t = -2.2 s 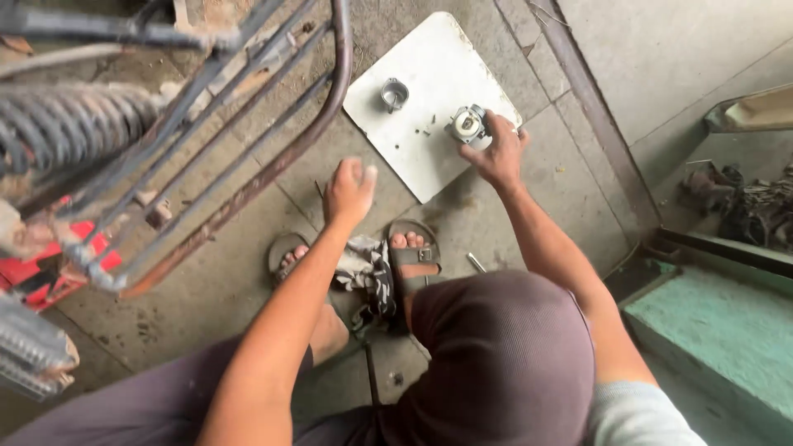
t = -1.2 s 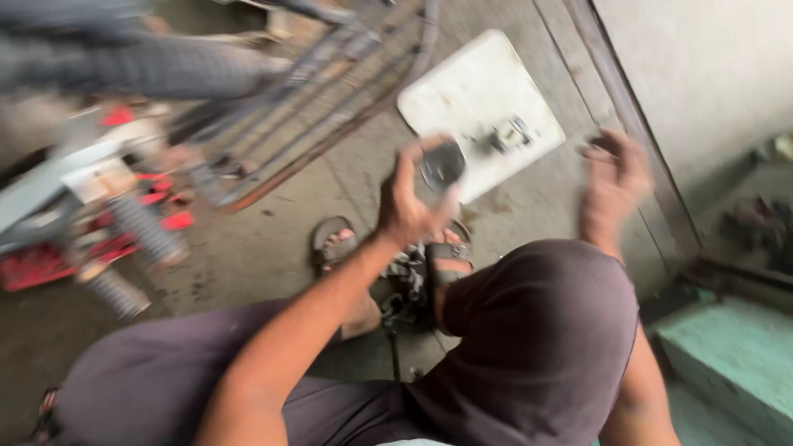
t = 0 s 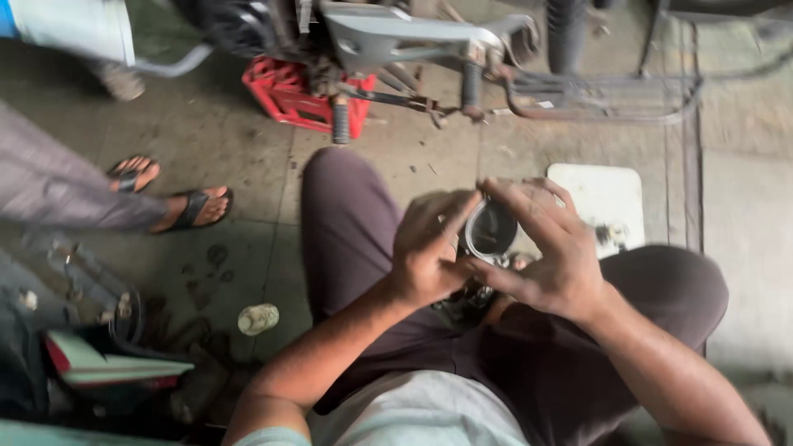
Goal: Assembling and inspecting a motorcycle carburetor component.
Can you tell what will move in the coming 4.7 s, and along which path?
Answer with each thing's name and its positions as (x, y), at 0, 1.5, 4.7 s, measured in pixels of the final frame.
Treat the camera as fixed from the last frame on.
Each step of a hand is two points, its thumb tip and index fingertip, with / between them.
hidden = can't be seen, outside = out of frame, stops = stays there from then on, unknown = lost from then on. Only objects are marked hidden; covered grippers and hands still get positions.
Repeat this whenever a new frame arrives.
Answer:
round metal carburetor float bowl: (491, 229) (410, 288) (428, 281)
left hand: (500, 267)/(472, 194) (389, 264)/(429, 284) (408, 256)/(432, 262)
right hand: (474, 268)/(494, 181) (326, 66)/(256, 88) outside

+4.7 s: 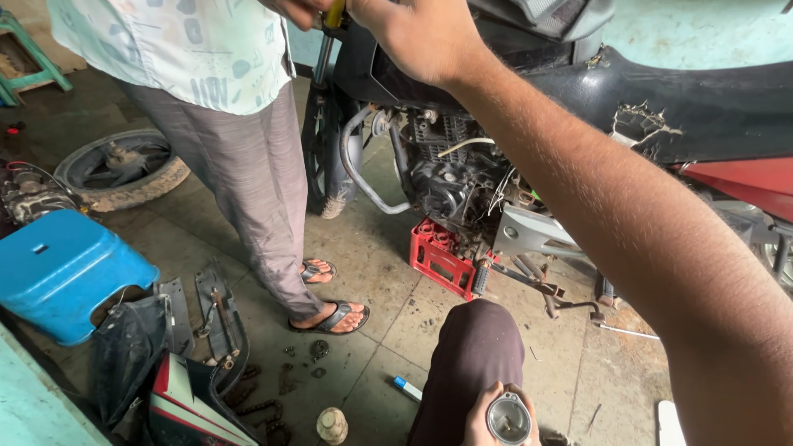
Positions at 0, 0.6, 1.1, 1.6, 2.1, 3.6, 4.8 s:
round metal carburetor float bowl: (508, 419) (511, 419) (513, 418) (513, 417) (512, 416) (536, 401) (536, 387)
left hand: (495, 384)/(518, 400) (501, 380)/(526, 406) (502, 379)/(527, 405) (502, 378)/(528, 406) (502, 377)/(529, 405) (519, 353)/(551, 382) (513, 349)/(540, 367)
right hand: (362, 3)/(366, 5) (371, 15)/(372, 21) (376, 20)/(382, 35) (375, 33)/(380, 38) (378, 46)/(383, 36) outside/(565, 385) outside/(567, 385)

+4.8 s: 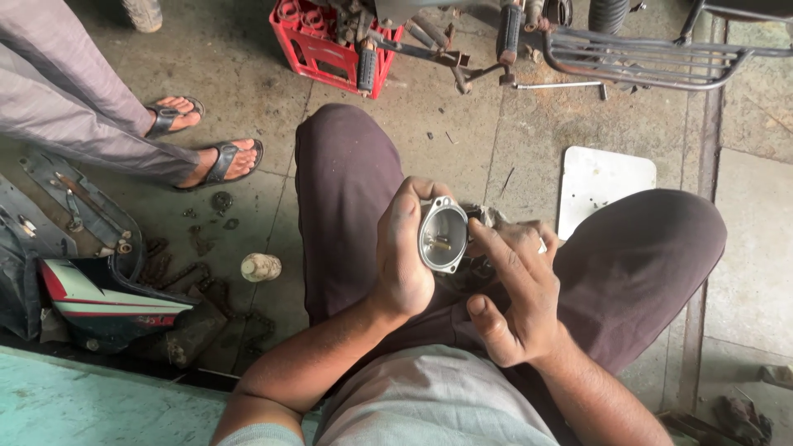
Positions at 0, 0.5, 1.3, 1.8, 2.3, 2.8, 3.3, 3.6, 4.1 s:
round metal carburetor float bowl: (442, 235) (447, 241) (447, 240) (451, 232) (457, 237) (459, 229) (459, 225) (467, 231) (476, 232)
left hand: (407, 199)/(446, 208) (412, 195)/(454, 212) (413, 192)/(455, 212) (413, 191)/(455, 199) (418, 199)/(460, 206) (418, 191)/(461, 199) (419, 200)/(458, 192) (426, 222)/(457, 197) (446, 241)/(460, 197)
right hand: (474, 302)/(478, 224) (524, 290)/(508, 216) (502, 304)/(482, 219) (510, 332)/(484, 248) (532, 306)/(493, 220) (530, 307)/(491, 225) (534, 324)/(488, 244) (567, 310)/(513, 215) (538, 313)/(506, 222)

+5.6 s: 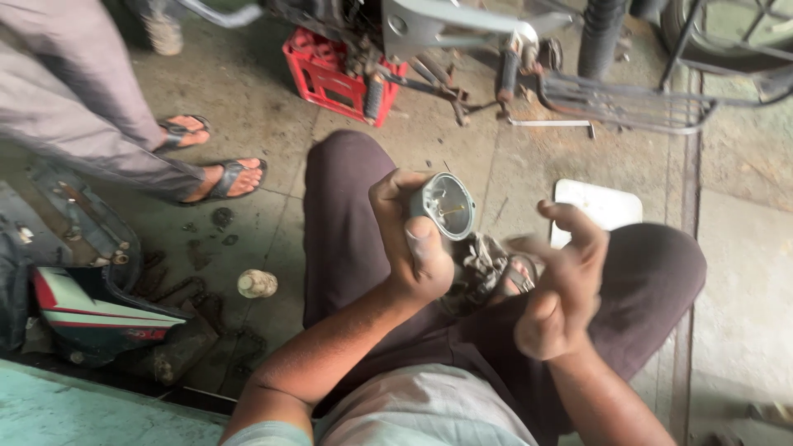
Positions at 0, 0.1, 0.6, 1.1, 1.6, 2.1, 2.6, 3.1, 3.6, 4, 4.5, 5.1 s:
round metal carburetor float bowl: (447, 207) (423, 188) (415, 193) (408, 188) (416, 196) (469, 244) (476, 247) stops
left hand: (418, 224)/(418, 181) (392, 206)/(403, 171) (392, 194)/(408, 173) (385, 190)/(408, 183) (394, 201)/(404, 173) (451, 268)/(455, 205) (459, 274)/(460, 211) (462, 276)/(456, 212) (463, 281)/(451, 214) (469, 283)/(451, 219) (469, 281)/(449, 227) (466, 280)/(447, 228)
right hand: (541, 300)/(513, 237) (538, 254)/(531, 199) outside outside (536, 218)/(500, 139) (544, 304)/(510, 230) (543, 307)/(506, 239) (537, 313)/(506, 239) (534, 318)/(507, 242) (536, 321)/(507, 244) (537, 324)/(507, 247) (530, 328)/(505, 260)

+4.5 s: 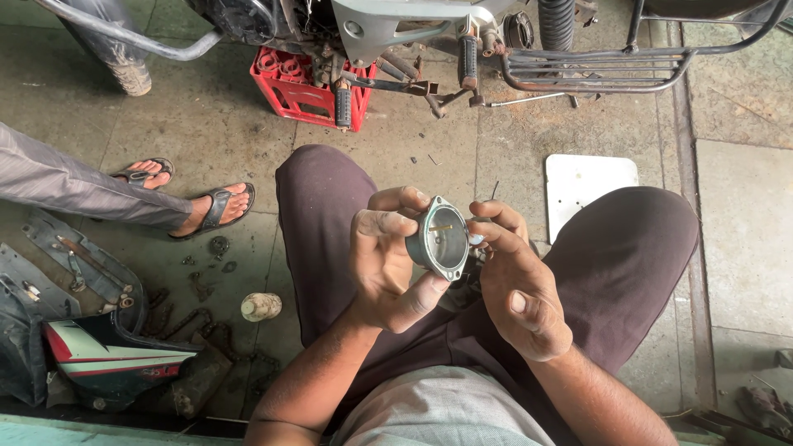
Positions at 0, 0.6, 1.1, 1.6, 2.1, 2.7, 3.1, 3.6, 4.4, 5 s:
left hand: (440, 277)/(408, 226) (438, 276)/(405, 227) (434, 275)/(405, 215) (434, 271)/(402, 214) (433, 265)/(398, 218) (445, 275)/(398, 237) (444, 276)/(392, 243) (452, 272)/(396, 247) (457, 271)/(407, 252) (464, 269)/(426, 258)
right hand: (513, 309)/(475, 235) (507, 315)/(476, 248) (526, 314)/(506, 203) (529, 332)/(502, 220) (532, 345)/(500, 232) (545, 349)/(527, 226) (535, 345)/(533, 230) (543, 338)/(528, 208) (542, 341)/(529, 222) (512, 309)/(543, 198)

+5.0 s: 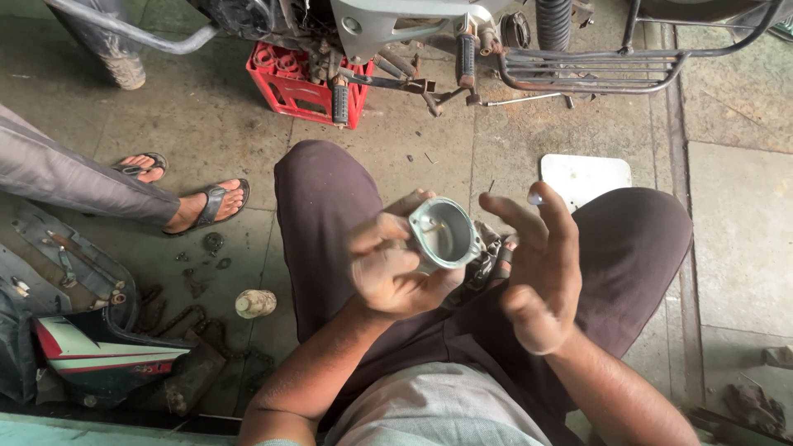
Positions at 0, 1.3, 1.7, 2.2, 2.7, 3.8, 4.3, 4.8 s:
round metal carburetor float bowl: (444, 233) (446, 260) (449, 266) (448, 266) (445, 265) (439, 256) (437, 256) (440, 261)
left hand: (463, 265)/(427, 253) (397, 233)/(446, 227) (409, 245)/(448, 229) (410, 245)/(448, 228) (412, 250)/(443, 226) (410, 247)/(435, 222) stops
right hand: (512, 304)/(543, 195) (522, 340)/(487, 241) (521, 338)/(481, 246) (525, 337)/(478, 252) (521, 337)/(475, 255) (524, 346)/(469, 261) (538, 339)/(481, 259) (519, 334)/(472, 255)

